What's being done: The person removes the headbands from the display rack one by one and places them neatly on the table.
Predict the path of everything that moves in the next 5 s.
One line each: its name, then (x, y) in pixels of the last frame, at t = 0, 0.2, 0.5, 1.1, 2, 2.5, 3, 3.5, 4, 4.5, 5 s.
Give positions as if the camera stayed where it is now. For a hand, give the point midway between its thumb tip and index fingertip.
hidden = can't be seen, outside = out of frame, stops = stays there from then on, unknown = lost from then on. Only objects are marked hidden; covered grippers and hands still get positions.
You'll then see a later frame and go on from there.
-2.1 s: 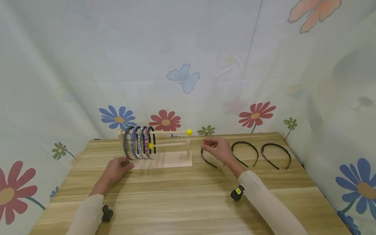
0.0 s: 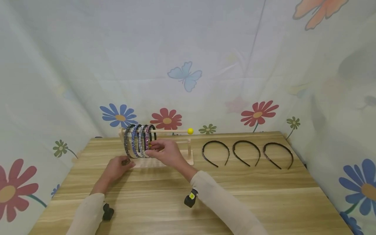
pink rhinestone headband: (148, 137) (148, 137) (148, 137) (153, 132) (162, 127) (169, 123) (181, 121) (196, 121) (218, 122) (237, 130) (254, 139)
right hand: (145, 148) (145, 148) (144, 148) (150, 145) (158, 138) (165, 133) (177, 130) (192, 131) (211, 131) (228, 137) (244, 146)

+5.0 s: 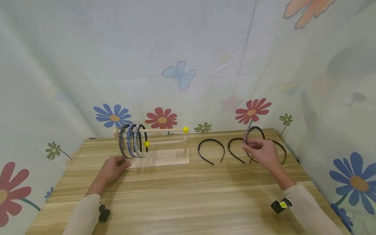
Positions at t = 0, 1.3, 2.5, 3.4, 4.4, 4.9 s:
pink rhinestone headband: (248, 136) (282, 165) (281, 175) stops
right hand: (238, 144) (268, 166) (268, 174) (260, 160) (203, 142) (175, 140)

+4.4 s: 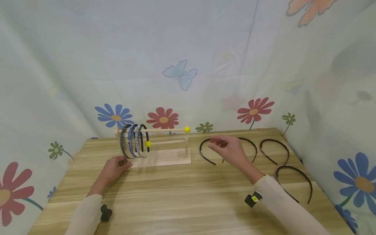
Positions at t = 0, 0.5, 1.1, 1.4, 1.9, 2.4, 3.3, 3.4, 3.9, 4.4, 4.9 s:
silver rhinestone headband: (137, 138) (137, 138) (137, 138) (137, 138) (137, 138) (138, 137) (147, 129) (149, 127) (152, 123) (164, 118) (179, 116)
right hand: (204, 142) (176, 140) (147, 142) (139, 142) (135, 147) (136, 145) (146, 137) (147, 136) (151, 132) (162, 127) (176, 123)

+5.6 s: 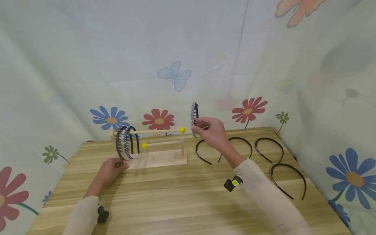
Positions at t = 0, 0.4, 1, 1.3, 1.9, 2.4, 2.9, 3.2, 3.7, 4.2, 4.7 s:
silver rhinestone headband: (194, 117) (209, 121) (226, 132) (231, 137) (238, 151) (242, 160) (243, 168) (243, 170) (242, 172) stops
right hand: (189, 126) (203, 129) (218, 138) (223, 143) (229, 154) (232, 162) (234, 170) (234, 171) (233, 171) (231, 172) (229, 164)

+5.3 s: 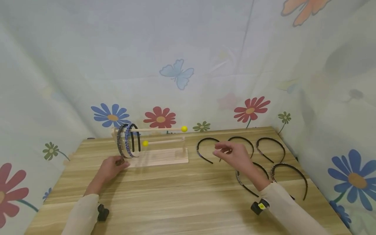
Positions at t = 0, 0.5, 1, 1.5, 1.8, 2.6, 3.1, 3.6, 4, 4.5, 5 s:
blue rhinestone headband: (128, 138) (128, 138) (128, 138) (128, 138) (128, 138) (128, 137) (133, 134) (142, 131) (147, 128) (153, 125) (161, 120)
right hand: (209, 149) (182, 144) (152, 144) (132, 143) (128, 145) (126, 145) (132, 142) (141, 138) (146, 137) (151, 133) (159, 127)

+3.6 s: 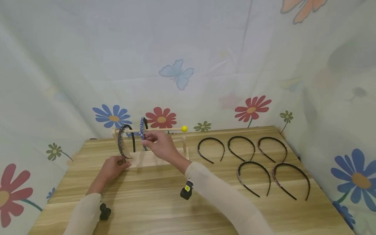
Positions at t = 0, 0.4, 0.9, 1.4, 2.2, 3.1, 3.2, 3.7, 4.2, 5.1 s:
blue rhinestone headband: (143, 131) (148, 129) (153, 125) (161, 120) (177, 115) (189, 122) (191, 124) (196, 134) (200, 146) (208, 160)
right hand: (141, 138) (146, 137) (151, 133) (158, 127) (174, 121) (185, 129) (186, 130) (190, 138) (194, 149) (200, 161)

